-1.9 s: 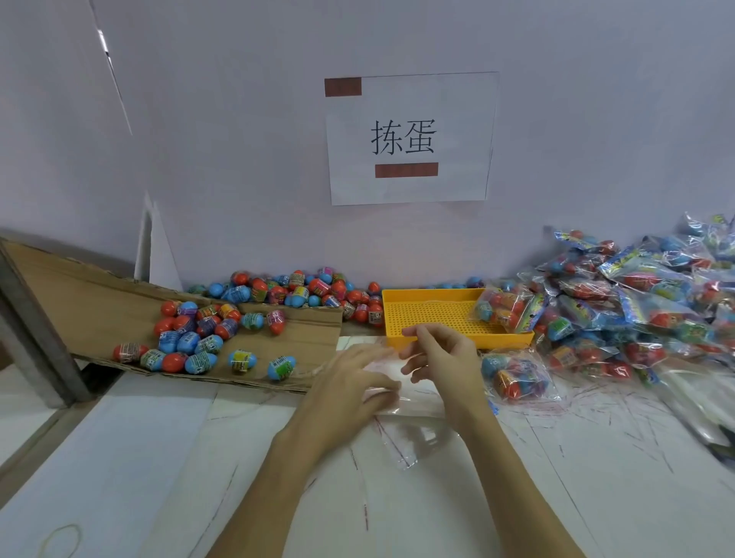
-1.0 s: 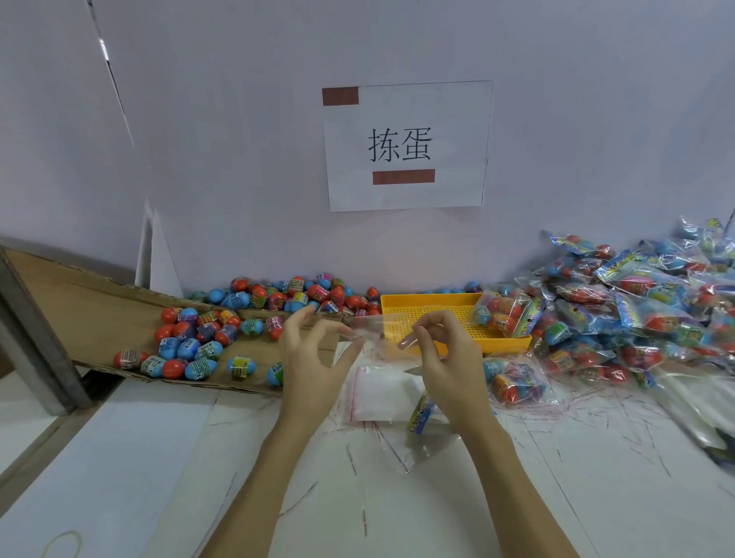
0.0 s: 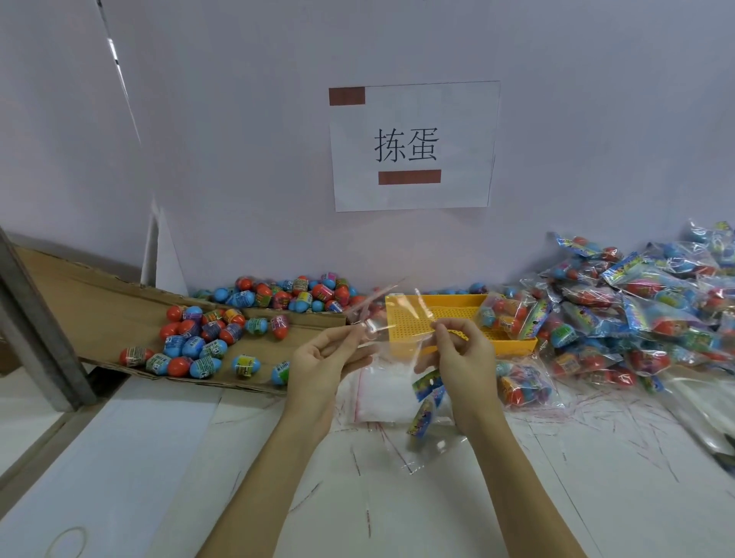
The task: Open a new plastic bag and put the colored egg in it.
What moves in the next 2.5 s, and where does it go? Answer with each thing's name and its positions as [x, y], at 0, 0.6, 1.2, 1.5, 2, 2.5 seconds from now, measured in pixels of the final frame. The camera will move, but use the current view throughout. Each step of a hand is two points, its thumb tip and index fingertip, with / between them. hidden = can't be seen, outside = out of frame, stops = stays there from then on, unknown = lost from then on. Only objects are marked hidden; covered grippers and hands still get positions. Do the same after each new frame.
clear plastic bag with printed header: [400, 336] [392, 344] [365, 363] [365, 366] [362, 382] [362, 354]
left hand: [358, 330]/[359, 325] [355, 316]/[368, 313] [392, 349]/[366, 355] [399, 364]/[377, 334] [382, 360]/[379, 356] [366, 353]/[359, 335]
right hand: [440, 326]/[433, 324] [431, 334]/[426, 333] [379, 343]/[373, 335] [390, 338]/[387, 339] [384, 343]/[378, 355] [399, 332]/[390, 334]

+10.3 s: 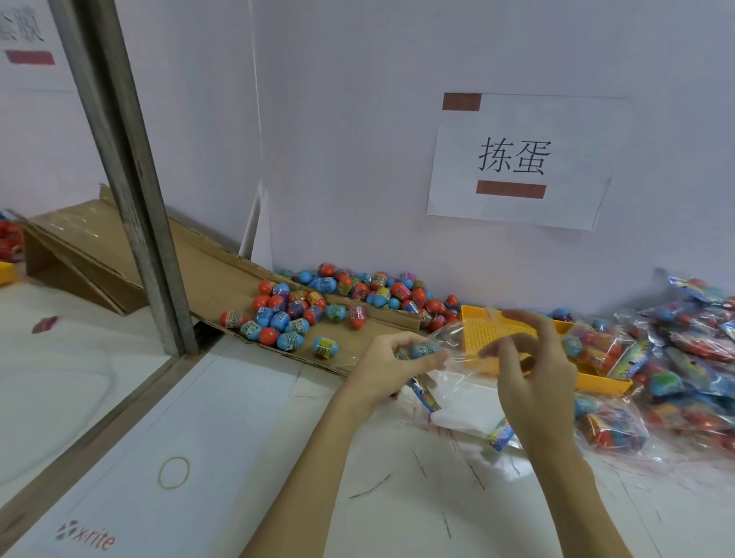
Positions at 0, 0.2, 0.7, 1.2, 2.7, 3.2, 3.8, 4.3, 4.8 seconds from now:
clear plastic bag with printed header: [442, 354] [427, 347] [428, 349] [429, 351] [411, 347] [410, 349] [417, 351] [423, 348] [434, 346]
blue toy egg with green label: [420, 352] [416, 349] [416, 353] [415, 357] [401, 330] [406, 336] [417, 334] [424, 334] [432, 340]
blue toy egg with yellow label: [325, 347] [325, 347] [387, 336] [470, 321] [436, 336] [423, 359] [421, 356] [422, 357] [450, 359]
left hand: [445, 355]/[437, 351] [435, 350]/[421, 340] unknown
right hand: [503, 337]/[502, 313] [440, 336]/[430, 322] unknown

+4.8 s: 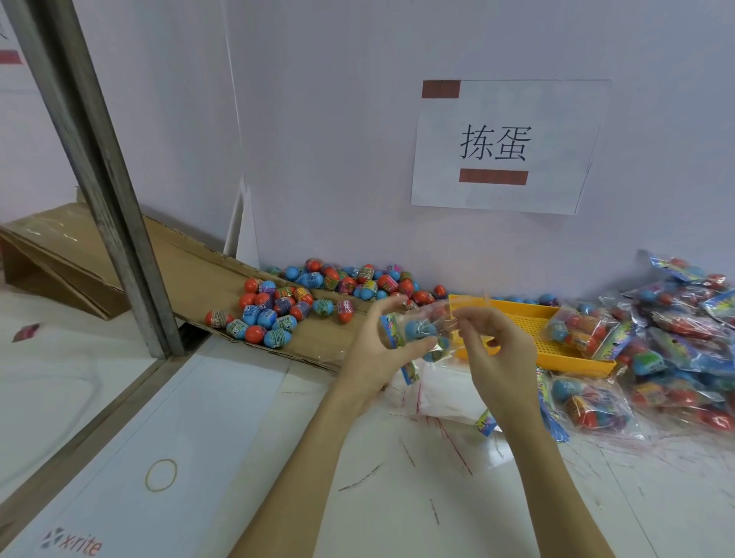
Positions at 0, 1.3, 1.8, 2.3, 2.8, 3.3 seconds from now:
clear plastic bag with printed header: [419, 336] hidden hidden [432, 374] [434, 354] [436, 350]
blue toy egg with green label: [417, 330] hidden hidden hidden [435, 331] [432, 342]
blue toy egg with yellow label: [435, 349] hidden hidden hidden [426, 361] [429, 363]
bunch of red and blue toy eggs: [269, 312] hidden hidden [352, 344] stops
red toy egg with blue label: hidden hidden hidden [409, 294] [483, 316] [466, 316]

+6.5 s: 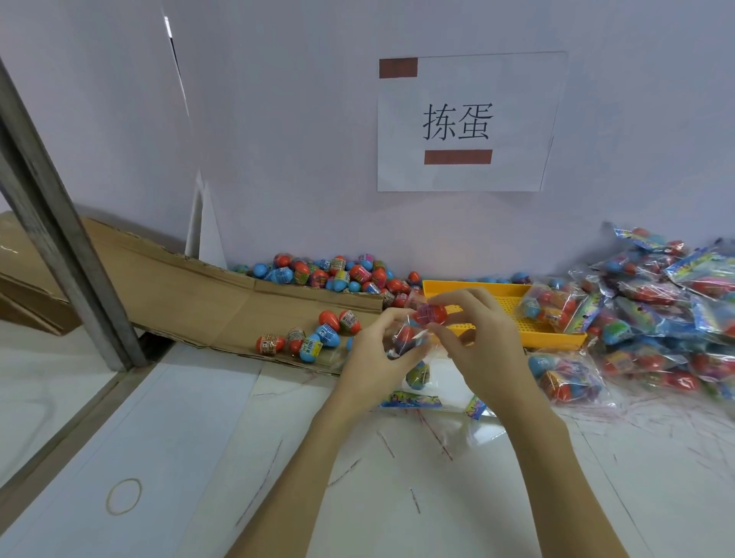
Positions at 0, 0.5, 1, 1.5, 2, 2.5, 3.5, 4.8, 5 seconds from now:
clear plastic bag with printed header: [413, 357] [413, 354] [412, 360] [401, 359] [405, 363] [403, 345] [408, 371] [407, 382] [406, 381]
blue toy egg with green label: hidden hidden hidden hidden hidden [391, 365] [396, 390] [393, 398] [391, 399]
blue toy egg with yellow label: [417, 375] [412, 376] [412, 377] [406, 378] [407, 385] [417, 361] [420, 389] [420, 401] [418, 402]
red toy egg with blue label: [404, 337] [405, 335] [405, 335] [393, 341] [391, 338] [391, 339] [399, 361] [402, 371] [400, 371]
red toy egg: [431, 314] [432, 316] [431, 313] [418, 345] [426, 341] [412, 327] [423, 355] [422, 369] [419, 370]
right hand: [430, 321]/[429, 301] [437, 323]/[425, 299] [436, 325]/[427, 302] [423, 330]/[414, 320] [405, 345]/[405, 339] [424, 311]/[426, 307] [444, 312]/[449, 308] [420, 325]/[418, 320] [407, 330]/[408, 323]

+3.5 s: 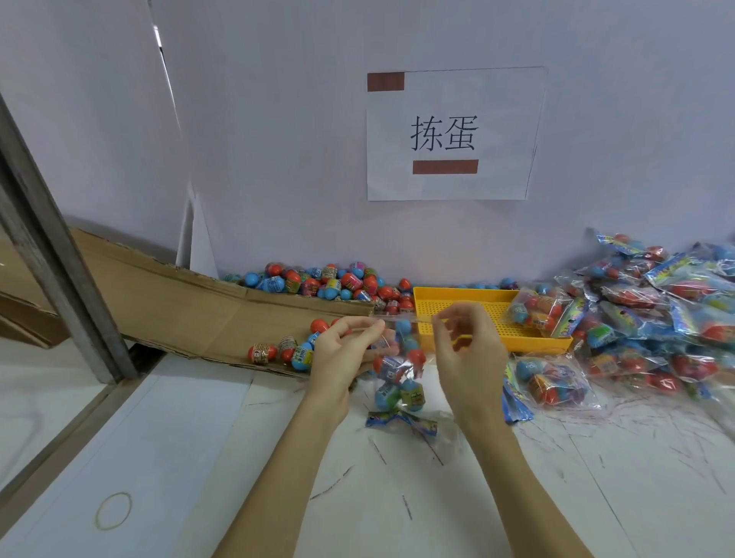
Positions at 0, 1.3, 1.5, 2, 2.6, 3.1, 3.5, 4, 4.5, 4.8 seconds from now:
clear plastic bag with printed header: [399, 377] [398, 389] [397, 388] [390, 389] [355, 352] [378, 355] [401, 364] [410, 371] stops
blue toy egg with green label: [387, 397] [384, 405] [383, 406] [373, 403] [344, 371] [365, 378] [390, 382] [399, 394] [389, 393] [397, 395]
blue toy egg with yellow label: [411, 396] [411, 407] [409, 408] [398, 409] [370, 365] [389, 376] [414, 383] [422, 391] [415, 395] [420, 393]
red toy egg with blue label: [390, 368] [392, 377] [391, 378] [386, 376] [342, 343] [367, 346] [394, 354] [398, 365] stops
red toy egg: [413, 361] [412, 376] [409, 377] [410, 378] [367, 334] [392, 342] [417, 352] [422, 359] stops
left hand: [381, 324]/[378, 321] [393, 329]/[398, 326] [391, 330]/[398, 328] [381, 329]/[386, 327] [312, 302]/[319, 297] [344, 309]/[349, 304] [379, 325]/[381, 316] [371, 326]/[383, 328] [376, 337]/[379, 327] [377, 339]/[379, 330]
right hand: [433, 319]/[438, 315] [410, 332]/[408, 327] [397, 337]/[399, 330] [425, 331]/[431, 336] [443, 340]/[439, 336] [417, 323]/[409, 320] [421, 323]/[418, 329] [433, 323]/[420, 330] [431, 339]/[425, 333] [440, 336]/[431, 329]

